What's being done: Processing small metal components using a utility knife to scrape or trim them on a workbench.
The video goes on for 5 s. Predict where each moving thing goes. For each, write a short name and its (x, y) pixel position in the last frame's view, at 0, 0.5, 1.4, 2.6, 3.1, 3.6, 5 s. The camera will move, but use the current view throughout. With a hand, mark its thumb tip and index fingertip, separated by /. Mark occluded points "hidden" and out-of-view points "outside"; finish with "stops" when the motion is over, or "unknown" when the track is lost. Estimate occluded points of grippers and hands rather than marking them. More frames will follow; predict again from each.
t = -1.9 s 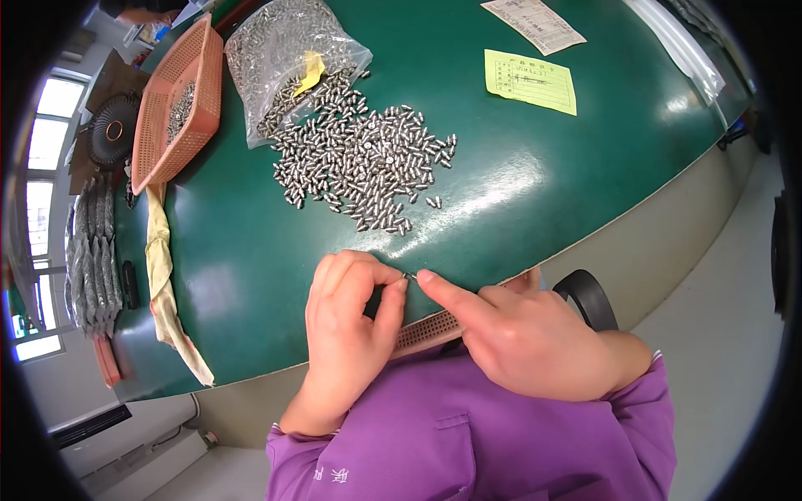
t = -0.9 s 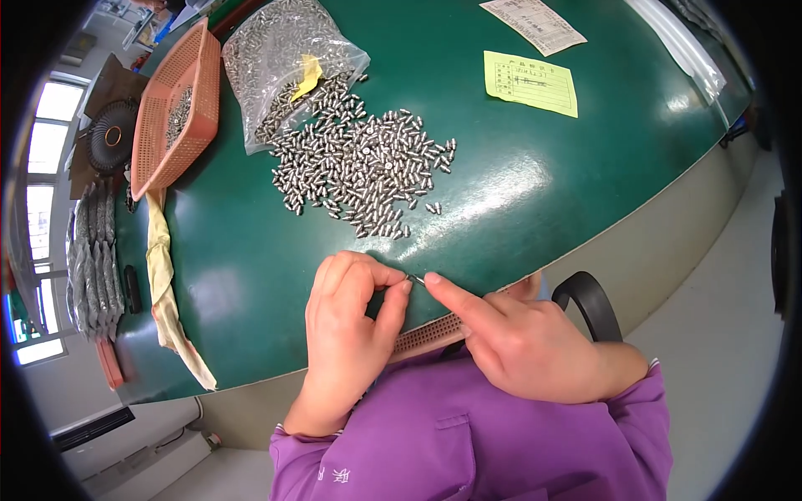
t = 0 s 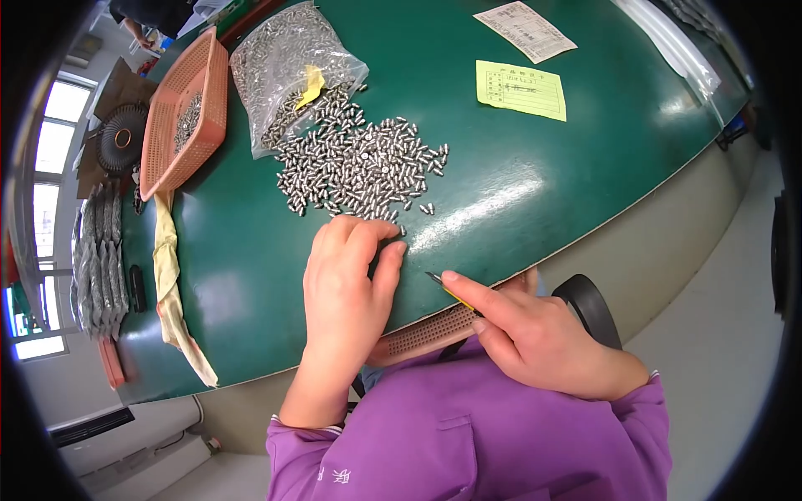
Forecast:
yellow utility knife: (457, 297) (418, 286) (414, 290) (419, 285) (411, 286) (446, 301) (443, 294)
small silver metal part: hidden hidden (402, 287) hidden (399, 283) (415, 316) hidden
left hand: (392, 250)/(386, 240) (390, 293)/(388, 270) (391, 297)/(385, 293) (389, 291)/(391, 278) (388, 293)/(380, 260) (391, 305)/(387, 277) (371, 265)/(366, 253)
right hand: (481, 325)/(452, 272) (474, 331)/(433, 286) (468, 334)/(424, 286) (472, 335)/(433, 280) (474, 333)/(425, 282) (472, 329)/(435, 275) (490, 322)/(439, 271)

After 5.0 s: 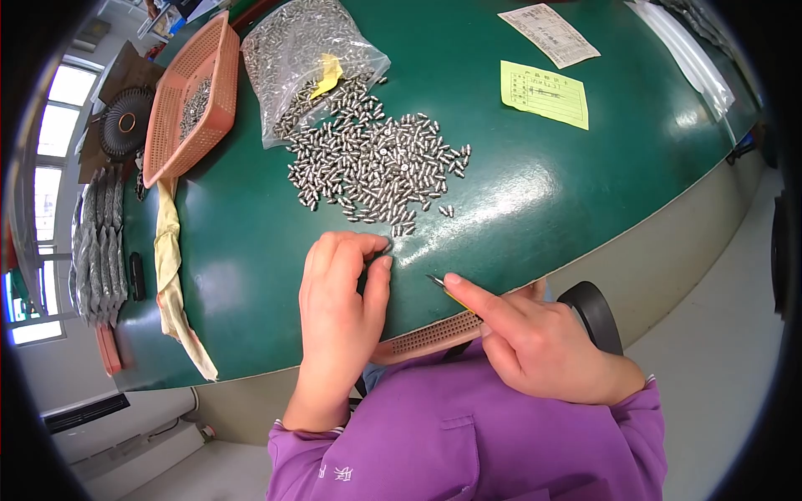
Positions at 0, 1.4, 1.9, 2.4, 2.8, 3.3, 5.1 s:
yellow utility knife: (455, 298) (422, 286) (419, 286) (456, 309) (428, 291) stops
small silver metal part: (387, 249) (409, 282) (410, 283) hidden hidden hidden hidden
left hand: (382, 264)/(377, 253) (399, 291)/(394, 287) (401, 292)/(394, 289) (368, 239)/(370, 230) (401, 293)/(393, 292) (403, 291)/(394, 294) (400, 292)/(396, 285)
right hand: (500, 327)/(453, 276) (471, 338)/(438, 283) (482, 341)/(435, 289) (482, 340)/(450, 286) (475, 341)/(444, 285) (471, 343)/(441, 285) (484, 339)/(439, 285)

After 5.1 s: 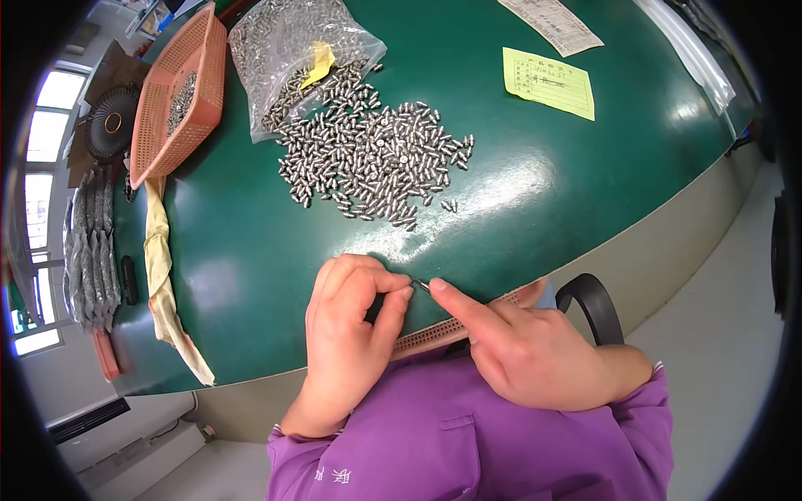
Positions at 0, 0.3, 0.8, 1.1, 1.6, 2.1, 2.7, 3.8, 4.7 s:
yellow utility knife: (425, 287) (420, 284) (464, 304) (442, 293) (430, 287) (456, 303) (461, 292) (435, 285) (436, 285)
small silver metal part: hidden hidden hidden (413, 279) (417, 281) (431, 310) hidden hidden hidden
left hand: (400, 291)/(396, 284) (397, 291)/(395, 286) (387, 240)/(384, 230) (403, 286)/(395, 282) (399, 289)/(397, 284) (415, 310)/(412, 300) (403, 274)/(399, 272) unknown
right hand: (489, 337)/(442, 283) (491, 334)/(443, 285) (489, 332)/(459, 277) (482, 334)/(454, 281) (479, 339)/(451, 280) (488, 332)/(454, 278) (495, 327)/(461, 271) (495, 335)/(451, 282) (500, 330)/(453, 282)

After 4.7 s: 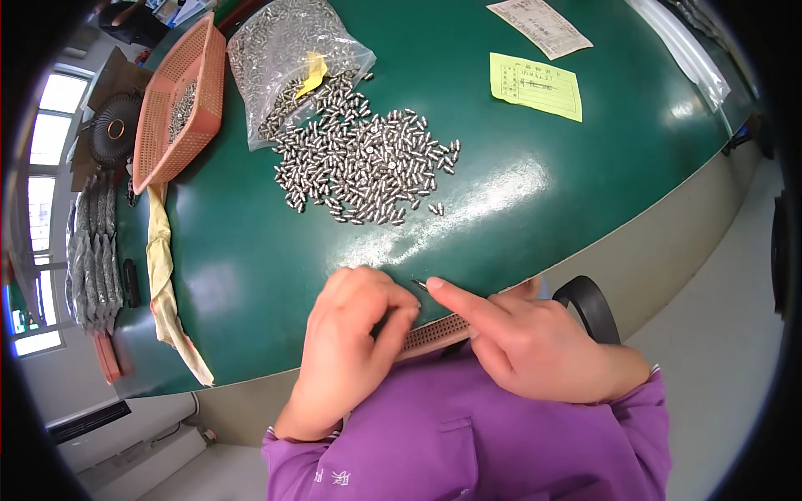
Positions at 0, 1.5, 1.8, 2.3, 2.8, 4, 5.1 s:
yellow utility knife: (425, 287) (417, 287) (528, 287) (547, 256) (546, 258) (570, 199) (621, 214)
yellow-green paper slip: (536, 85) (536, 85) (536, 85) (536, 85) (536, 85) (541, 175) (340, 269)
pink perforated plastic basket: (436, 333) (436, 333) (436, 333) (451, 308) (441, 318) (426, 368) (426, 368)
left hand: (404, 306)/(402, 299) (399, 291)/(392, 293) (415, 340)/(415, 340) (427, 351)/(425, 345) (412, 336)/(432, 328) (269, 283)/(270, 266) (405, 304)/(364, 240)
right hand: (490, 331)/(440, 283) (476, 344)/(439, 287) (517, 311)/(512, 251) (520, 264)/(546, 245) (532, 265)/(542, 248) (558, 206)/(549, 175) (582, 222)/(552, 195)

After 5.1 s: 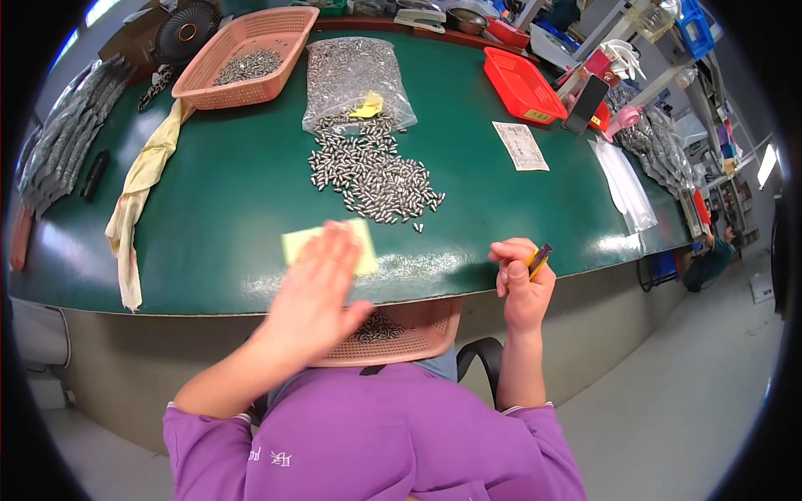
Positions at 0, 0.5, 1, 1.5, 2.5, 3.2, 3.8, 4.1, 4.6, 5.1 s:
yellow utility knife: (539, 262) (544, 271) (544, 272) (563, 279) (561, 278) (564, 288) (570, 289) (570, 278) (567, 286) (535, 285)
yellow-green paper slip: (328, 248) (216, 229) (195, 259) (254, 265) (413, 277) (325, 260) (208, 223) (297, 248) (160, 236) (349, 273)
left hand: (356, 304)/(350, 238) (213, 244)/(205, 216) (219, 328)/(208, 253) (128, 260)/(129, 229) (393, 312)/(417, 288) (311, 293)/(326, 272) (193, 261)/(199, 240) (268, 279)/(282, 249) (151, 267)/(159, 239) (331, 311)/(360, 283)
right hand: (513, 261)/(495, 245) (520, 272)/(499, 254) (516, 271)/(503, 261) (542, 277)/(526, 266) (541, 285)/(519, 266) (545, 295)/(521, 273) (549, 295)/(526, 273) (550, 285)/(526, 264) (546, 292)/(524, 272) (506, 293)/(493, 271)

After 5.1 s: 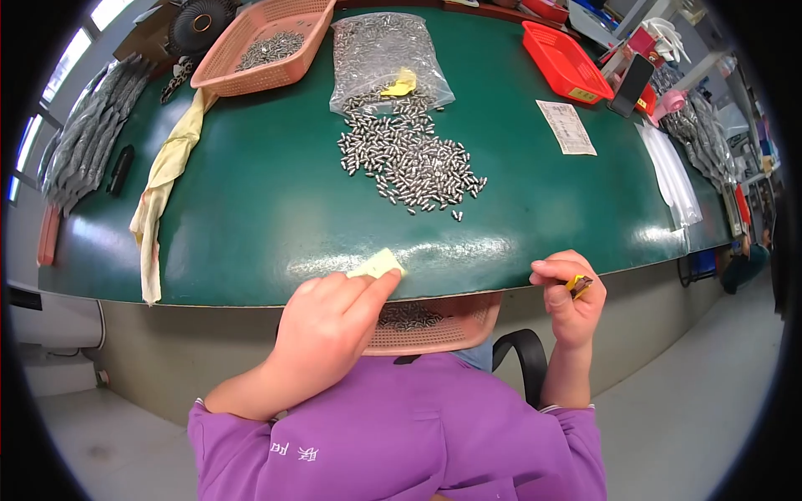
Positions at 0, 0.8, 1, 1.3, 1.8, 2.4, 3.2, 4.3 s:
yellow utility knife: (578, 286) (593, 283) (585, 278) (577, 290) (576, 276) (563, 223) (525, 222) (534, 218)
yellow-green paper slip: (378, 267) (204, 207) (353, 223) (377, 218) (209, 198) (202, 210) stops
left hand: (360, 304)/(390, 276) (213, 235)/(223, 196) (345, 263)/(376, 232) (381, 261)/(400, 234) (219, 202)/(205, 181) (375, 202)/(371, 142) (401, 265)/(408, 194) (338, 169)/(347, 152)
right hand: (546, 293)/(534, 266) (563, 293)/(547, 266) (556, 284)/(538, 258) (547, 298)/(531, 270) (547, 278)/(532, 255) (538, 224)/(524, 200) (504, 235)/(509, 202) (515, 225)/(515, 193)

